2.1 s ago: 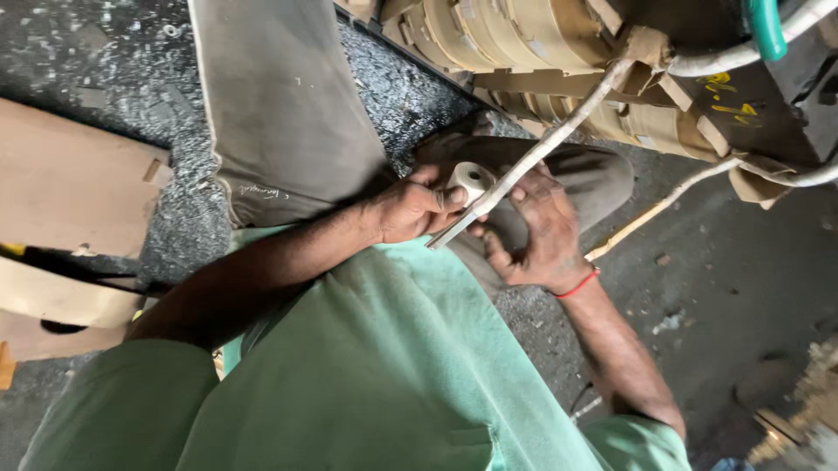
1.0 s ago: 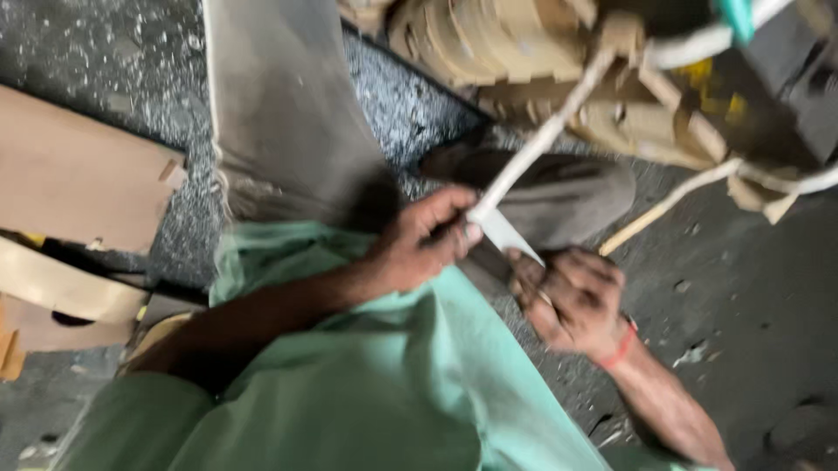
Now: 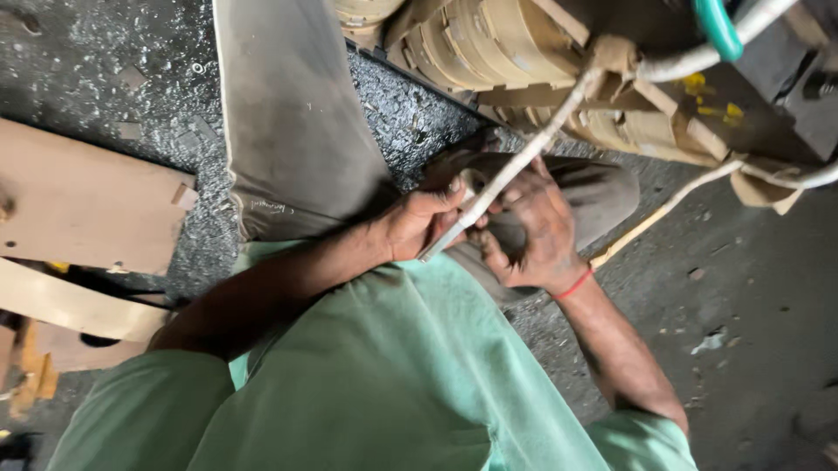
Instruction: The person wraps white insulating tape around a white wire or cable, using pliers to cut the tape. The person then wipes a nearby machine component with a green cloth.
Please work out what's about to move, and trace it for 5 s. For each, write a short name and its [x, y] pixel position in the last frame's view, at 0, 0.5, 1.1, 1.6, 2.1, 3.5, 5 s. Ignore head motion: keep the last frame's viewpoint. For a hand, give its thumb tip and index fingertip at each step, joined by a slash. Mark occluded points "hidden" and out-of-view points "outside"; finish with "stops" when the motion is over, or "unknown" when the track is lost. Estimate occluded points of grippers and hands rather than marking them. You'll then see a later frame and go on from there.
roll of white tape: [471, 188] [536, 215] [543, 224] [462, 157] [485, 199] [456, 150] [551, 203]
white taped wire lead: [524, 160] [502, 158] [527, 160] [508, 174] [504, 157] [519, 169] [519, 169]
left hand: [458, 183]/[491, 179] [450, 187]/[465, 207] [487, 226]/[485, 193] [465, 190]/[476, 155] [466, 169]/[483, 185] [450, 129]/[468, 120] [440, 167]/[441, 141]
right hand: [486, 231]/[499, 187] [501, 229]/[497, 205] [513, 232]/[511, 211] [482, 176]/[505, 145] [473, 211]/[498, 167] [505, 184]/[529, 147] [538, 211]/[564, 184]

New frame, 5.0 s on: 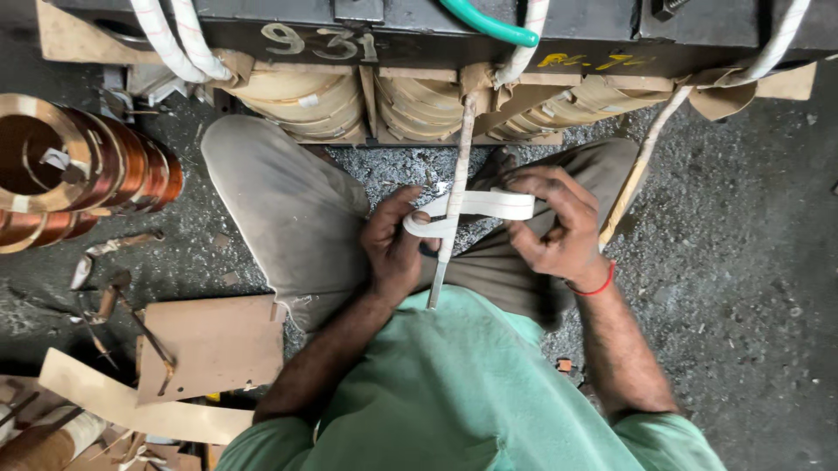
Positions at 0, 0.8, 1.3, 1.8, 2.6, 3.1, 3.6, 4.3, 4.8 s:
roll of white tape: [516, 205] [447, 240] [331, 272] [278, 266] [313, 246] [324, 242] [355, 204] [477, 209] [320, 162]
green-handled pliers: [484, 18] [484, 18] [484, 18] [484, 18] [484, 18] [484, 18] outside [430, 171] [440, 247]
white taped wire lead: [457, 194] [464, 184] [456, 193] [433, 190] [439, 189] [439, 189] [439, 189] [475, 165] [461, 210]
left hand: [422, 215]/[415, 194] [436, 239]/[455, 199] [349, 270]/[344, 244] [272, 285]/[284, 235] [269, 272]/[262, 182] [355, 236]/[330, 200] [382, 217]/[370, 172] [496, 232]/[500, 189] [335, 159]/[349, 135]
right hand: [511, 216]/[516, 185] [461, 259]/[494, 184] [461, 222]/[482, 166] [427, 248]/[430, 213] [343, 258]/[257, 168] [378, 239]/[298, 213] [433, 57]/outside [418, 267]/[440, 252] [412, 271]/[435, 262]

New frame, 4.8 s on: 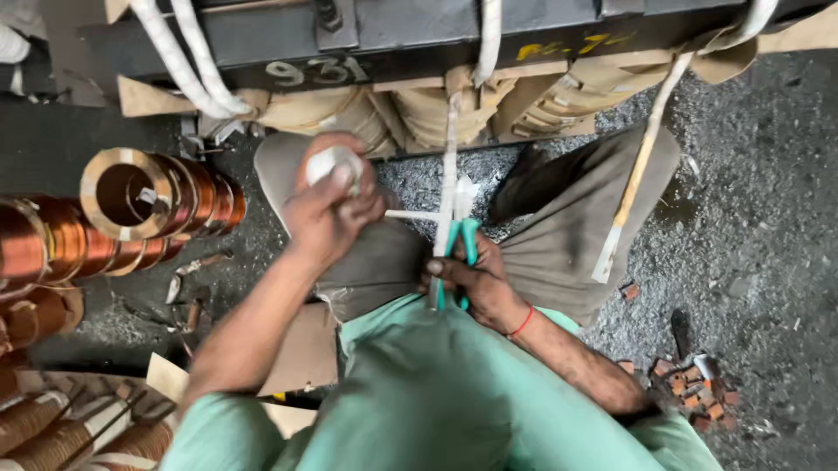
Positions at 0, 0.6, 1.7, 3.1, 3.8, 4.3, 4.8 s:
roll of white tape: [334, 170] [389, 136] [540, 160] hidden [561, 236] [732, 247] [766, 196]
green-handled pliers: [460, 242] [503, 243] [513, 218] [526, 311] [563, 303] stops
white taped wire lead: [446, 196] [446, 228] [446, 228] hidden [476, 40] stops
left hand: [345, 166]/[358, 144] [436, 161]/[435, 84] [541, 210]/[567, 141] unknown
right hand: [436, 267]/[457, 256] [499, 266]/[516, 252] [507, 223]/[503, 180] [525, 329]/[542, 290] [625, 262]/[663, 230] [694, 254]/[733, 231] [737, 201]/[779, 178]

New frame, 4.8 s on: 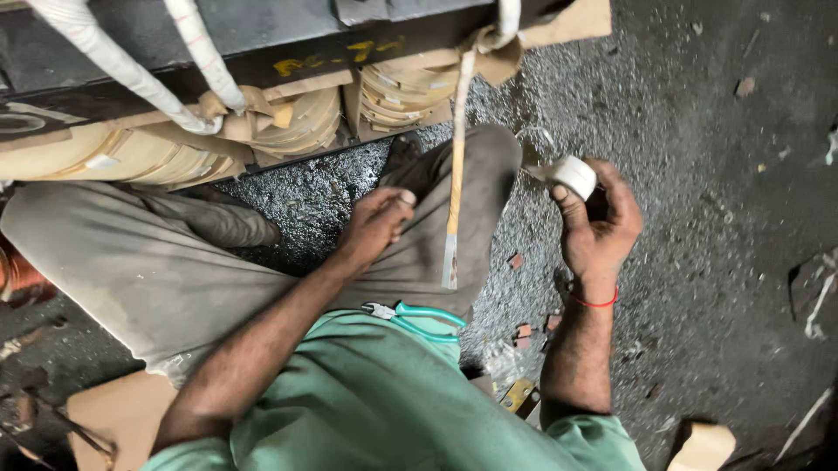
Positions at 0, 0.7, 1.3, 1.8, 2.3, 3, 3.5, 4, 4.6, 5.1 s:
roll of white tape: [571, 178] [510, 155] [515, 149] [557, 140] [568, 143] [588, 149] [567, 153] [404, 147] [433, 141] [453, 137]
white and tan wire lead: [457, 170] [457, 170] [457, 170] [457, 170] [457, 167] [459, 173] [460, 172] [462, 201] [451, 189] [458, 178]
left hand: [414, 207]/[414, 192] [437, 162]/[444, 136] [431, 144]/[436, 147] [449, 135]/[444, 140] [462, 152]/[454, 142] [464, 138]/[462, 149] [467, 146]/[468, 139] [476, 172]/[471, 171] [469, 158]/[436, 135] [474, 154]/[454, 116]
right hand: [550, 186]/[578, 160] [507, 170]/[510, 142] [509, 165]/[517, 138] [543, 151]/[559, 129] [551, 151]/[573, 126] [577, 167]/[581, 137] [559, 166]/[564, 130] [439, 168]/[391, 124] [432, 163]/[398, 105] [511, 123]/[513, 56]

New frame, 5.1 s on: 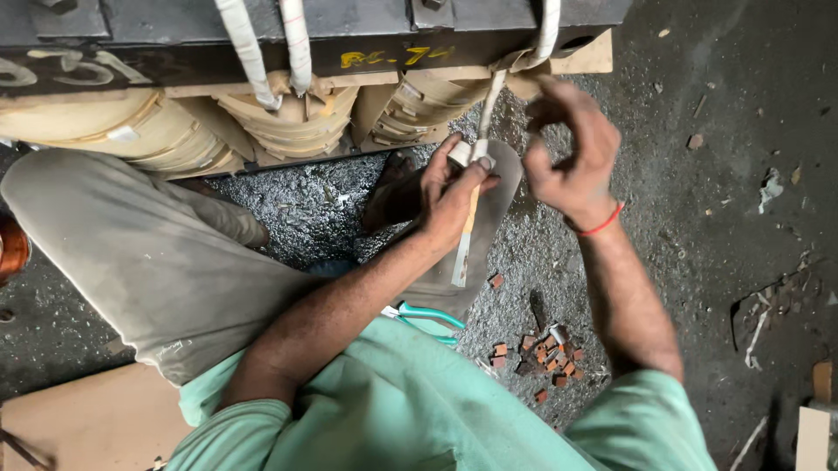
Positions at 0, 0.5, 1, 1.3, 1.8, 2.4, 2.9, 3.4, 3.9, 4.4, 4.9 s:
roll of white tape: [460, 153] [458, 155] [533, 184] [544, 189] [493, 169] [481, 169] [473, 169] [536, 193] [439, 200] [427, 180] [539, 199]
white and tan wire lead: [477, 183] [480, 180] [493, 166] [492, 161] [469, 160] [462, 179] [462, 179] [481, 177] stops
left hand: [479, 170]/[461, 135] [472, 171]/[470, 148] [469, 177]/[455, 148] [478, 171]/[474, 151] [483, 185]/[486, 156] [433, 190]/[440, 133] [453, 156]/[475, 151] [485, 171]/[476, 166] [458, 205]/[440, 153] [446, 199]/[444, 174] [476, 214]/[462, 199]
right hand: [523, 142]/[535, 82] [472, 183]/[497, 126] [523, 197]/[518, 179] [535, 204]/[533, 184] [505, 191]/[488, 175] [456, 187]/[441, 151] [477, 192]/[503, 130] [523, 205]/[525, 191] [464, 215]/[459, 194] [495, 195]/[524, 137] [518, 205]/[524, 186]

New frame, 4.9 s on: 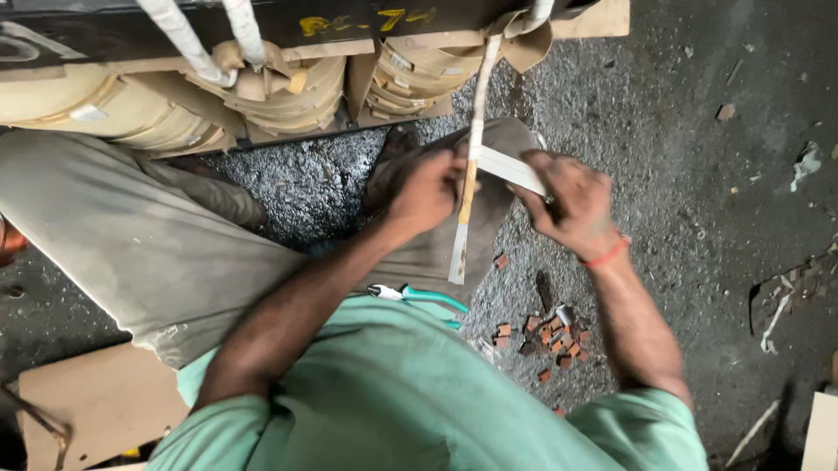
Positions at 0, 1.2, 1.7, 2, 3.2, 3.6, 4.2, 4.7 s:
roll of white tape: [540, 181] [506, 186] [480, 197] [415, 178] [440, 207] [479, 190] [497, 210] [409, 189]
left hand: [474, 194]/[460, 178] [481, 200]/[476, 185] [473, 205]/[481, 169] [427, 192]/[427, 169] [430, 216]/[430, 196] [471, 206]/[467, 188] [486, 243]/[490, 175] [425, 205]/[423, 183]
right hand: [517, 187]/[523, 166] [491, 198]/[499, 171] [497, 206]/[501, 180] [489, 197]/[495, 155] [495, 221]/[500, 150] [473, 224]/[489, 158] [510, 224]/[503, 183] [508, 212]/[504, 186]

